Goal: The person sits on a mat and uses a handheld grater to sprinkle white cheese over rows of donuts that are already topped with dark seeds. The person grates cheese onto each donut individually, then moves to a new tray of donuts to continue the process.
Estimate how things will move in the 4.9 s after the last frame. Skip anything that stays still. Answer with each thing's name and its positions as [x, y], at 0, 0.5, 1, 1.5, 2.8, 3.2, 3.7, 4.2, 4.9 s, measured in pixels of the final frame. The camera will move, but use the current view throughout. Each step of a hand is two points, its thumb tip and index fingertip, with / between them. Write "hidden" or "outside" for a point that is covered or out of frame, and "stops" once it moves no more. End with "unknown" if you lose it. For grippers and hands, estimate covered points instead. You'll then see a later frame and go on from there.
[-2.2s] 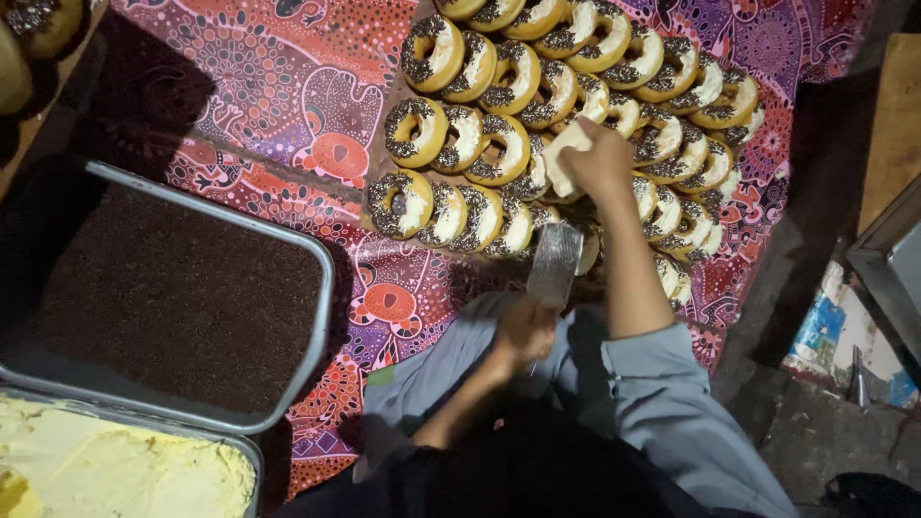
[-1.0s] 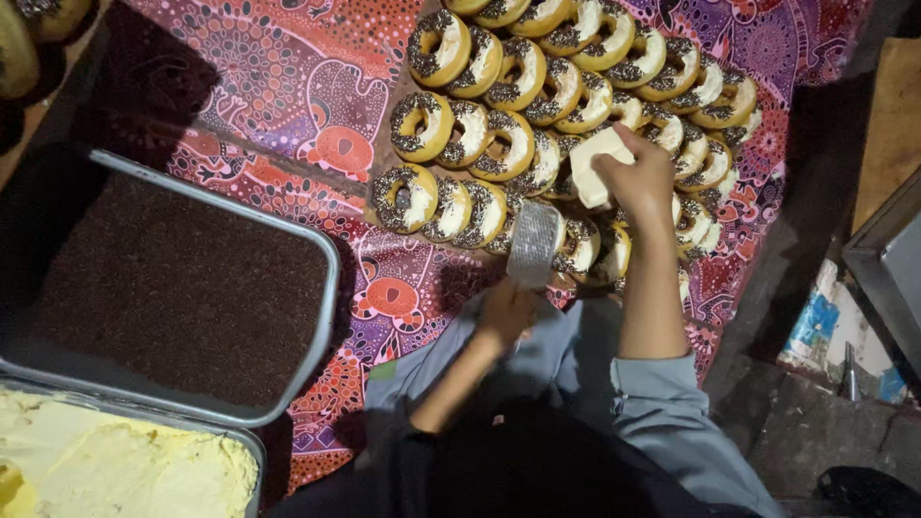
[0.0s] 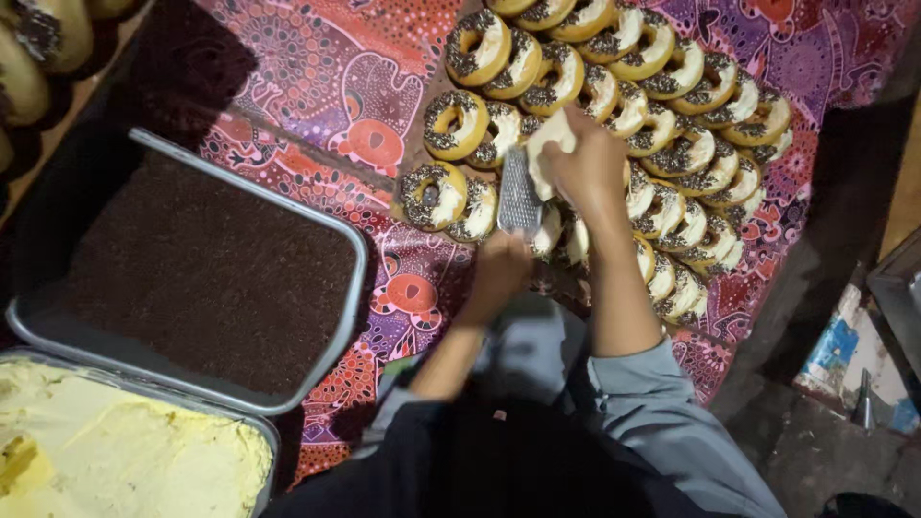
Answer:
metal handheld grater: [518, 194] [506, 192] [464, 151] [474, 245] [794, 295] [809, 246] [776, 246] [767, 215] [736, 195]
block of white cheese: [548, 150] [503, 153] [474, 138] [492, 134] [873, 323] [903, 252] [821, 213] [821, 205] [830, 161]
left hand: [525, 232]/[523, 250] [510, 221]/[512, 238] [481, 190]/[485, 209] [477, 285]/[479, 299] [773, 322]/[766, 337] [796, 279]/[796, 300] [774, 270]/[771, 291] [759, 246]/[756, 275] [726, 223]/[732, 239]
right hand: [550, 142]/[575, 99] [512, 126]/[513, 115] [479, 132]/[482, 101] [490, 128]/[504, 93] [872, 323]/[899, 302] [902, 252]/outside [817, 212]/[836, 192] [831, 206]/[843, 185] [837, 156]/[861, 129]

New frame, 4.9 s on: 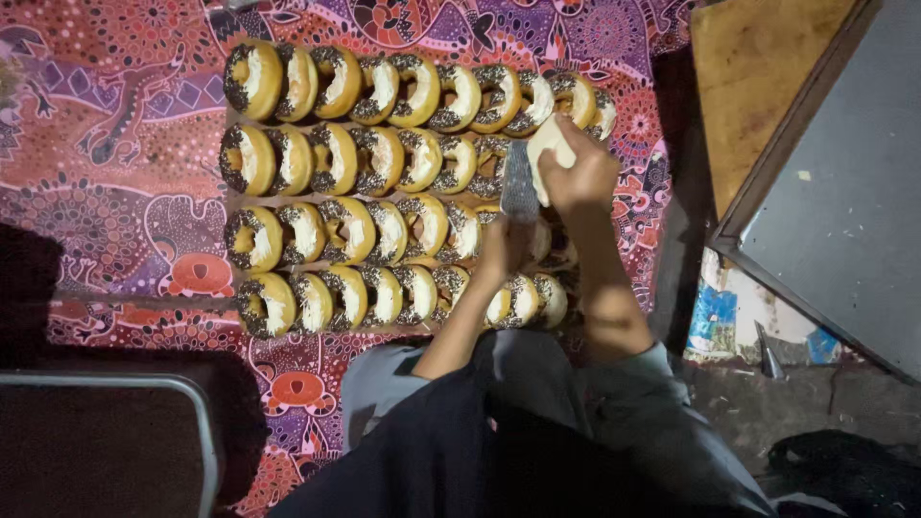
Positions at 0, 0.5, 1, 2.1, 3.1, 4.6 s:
metal handheld grater: [520, 183] [522, 228] [490, 283] [494, 235] [428, 189] [361, 182]
block of white cheese: [548, 154] [523, 153] [607, 193] [521, 168] [432, 171] [342, 155]
left hand: [519, 214]/[529, 228] [525, 270]/[526, 288] [488, 320]/[493, 335] [494, 275]/[497, 286] [447, 223]/[460, 241] [379, 207]/[396, 230]
right hand: [552, 149]/[566, 112] [519, 145]/[528, 117] [620, 189]/[627, 163] [518, 158]/[532, 131] [434, 166]/[437, 136] [332, 148]/[324, 122]

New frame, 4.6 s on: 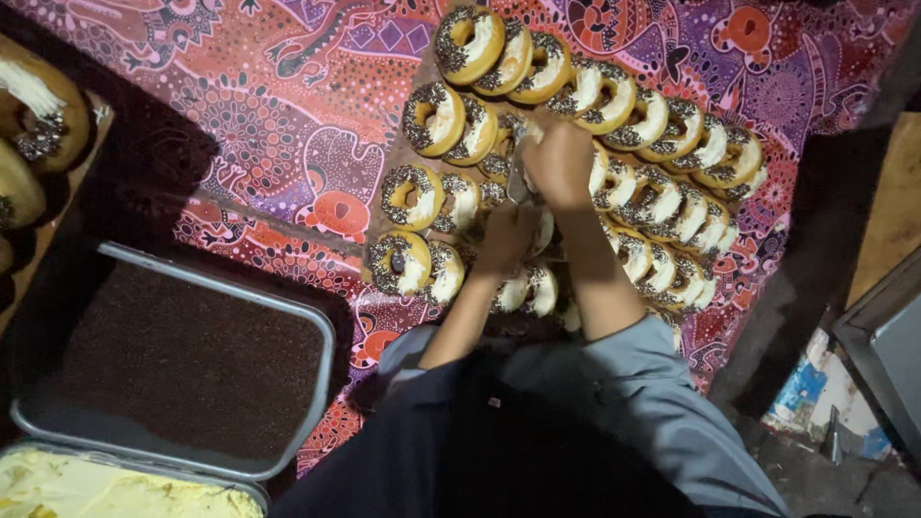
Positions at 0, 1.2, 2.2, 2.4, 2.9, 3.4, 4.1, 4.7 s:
metal handheld grater: [518, 173] [459, 213] [494, 296] [498, 287] [509, 301] [539, 328] [668, 401] [828, 253]
block of white cheese: [530, 144] [524, 114] [516, 147] [585, 248] [654, 411] [748, 486] [825, 500] [883, 269]
left hand: [529, 203]/[531, 228] [465, 255]/[477, 279] [492, 325]/[487, 320] [492, 321]/[492, 337] [499, 335]/[504, 345] [531, 355]/[535, 366] [647, 431]/[652, 438] [814, 283]/[798, 308]
right hand: [526, 134]/[526, 108] [525, 109]/[531, 77] [524, 137]/[524, 105] [599, 242]/[594, 215] [673, 412]/[664, 387] [770, 486]/[758, 468] [844, 497]/[835, 491] [890, 265]/[913, 250]

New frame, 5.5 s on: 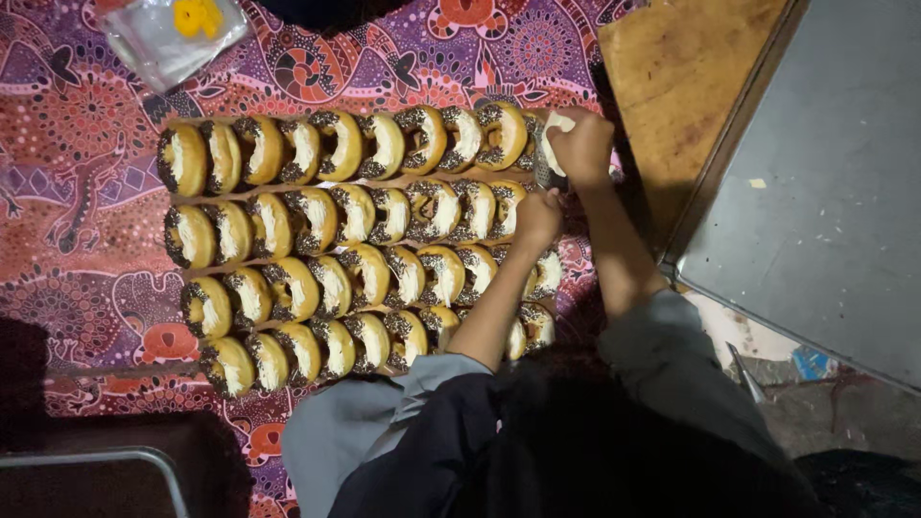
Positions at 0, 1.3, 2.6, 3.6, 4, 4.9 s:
metal handheld grater: [544, 158] [503, 213] [441, 160] [418, 195] [356, 166] [346, 211]
block of white cheese: [555, 140] [506, 126] [432, 131] [375, 142] [342, 157] [332, 160]
left hand: [556, 185]/[557, 202] [514, 261]/[521, 275] [463, 194]/[474, 215] [444, 250]/[444, 257] [386, 210]/[397, 226] [374, 254]/[378, 266]
right hand: [555, 127]/[561, 109] [504, 110]/[504, 93] [425, 129]/[426, 113] [370, 135]/[370, 123] [337, 147]/[334, 127] [332, 153]/[326, 129]

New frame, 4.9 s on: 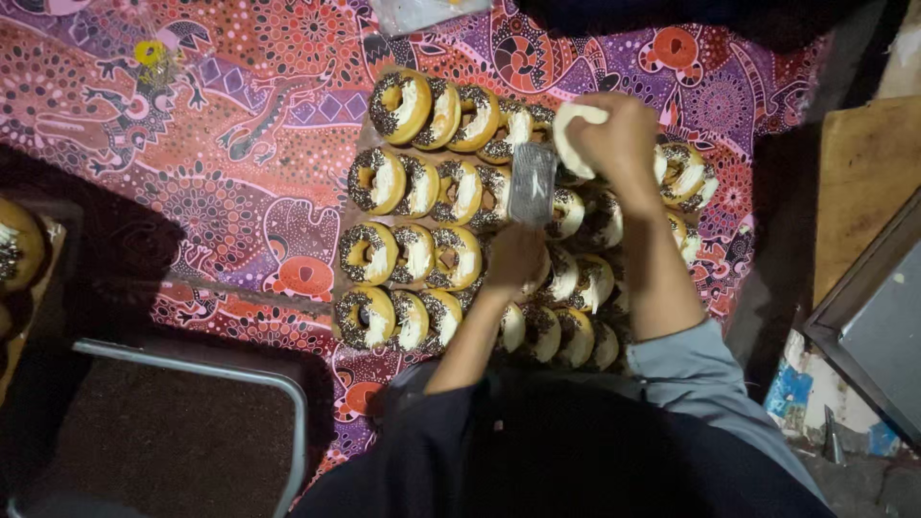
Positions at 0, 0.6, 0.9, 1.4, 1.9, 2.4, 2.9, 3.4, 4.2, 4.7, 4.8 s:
metal handheld grater: [531, 186] [530, 193] [489, 144] [490, 164] [453, 118] [455, 187] [421, 126] [465, 241] [565, 356] [761, 494] outside
block of white cheese: [576, 135] [524, 128] [519, 125] [488, 129] [457, 112] [461, 110] [448, 102] [434, 93] [598, 403] outside outside
left hand: [545, 235]/[539, 246] [526, 233]/[530, 245] [503, 193]/[505, 206] [497, 198]/[504, 223] [478, 163]/[480, 174] [461, 227]/[468, 236] [441, 157]/[450, 172] [466, 301]/[471, 307] [558, 412]/[566, 409] [661, 504]/[654, 505] [635, 470]/[634, 460]
right hand: [584, 129]/[583, 105] [524, 121]/[525, 105] [515, 116]/[518, 93] [487, 108]/[490, 93] [460, 97]/[457, 81] [458, 92]/[461, 78] [416, 84]/[421, 75] [428, 83]/[434, 59] [614, 415]/[606, 391] outside outside

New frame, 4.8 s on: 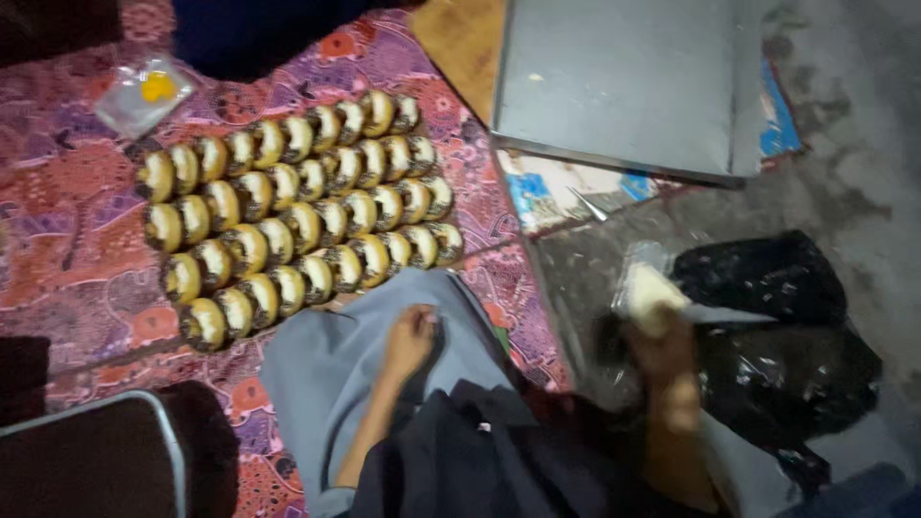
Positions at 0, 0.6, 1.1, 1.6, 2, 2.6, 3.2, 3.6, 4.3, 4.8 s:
metal handheld grater: [636, 273] hidden hidden hidden hidden hidden [711, 312] [711, 312] [711, 312] hidden
block of white cheese: [652, 294] hidden hidden hidden hidden hidden [675, 318] stops
wooden tray of donuts: [299, 216] [299, 216] [303, 209] [309, 210] [314, 204] [311, 198] [311, 199] [355, 204] [573, 165] [626, 120]
left hand: [427, 319]/[428, 315] [323, 359]/[294, 356] [143, 320]/[128, 328] [142, 313]/[141, 320] [135, 312]/[147, 320] [188, 333]/[199, 304] [198, 320]/[207, 299] [213, 307]/[221, 286] [423, 175]/[430, 170] [493, 129]/[507, 133]
right hand: [664, 304]/[654, 291] [732, 278]/[812, 275] [428, 201]/[444, 189] [438, 176]/[439, 193] [443, 159]/[429, 175] [452, 142]/[439, 159] [458, 165]/[446, 163] [534, 218]/[512, 218] [712, 272]/[687, 252] [789, 205]/[755, 203]

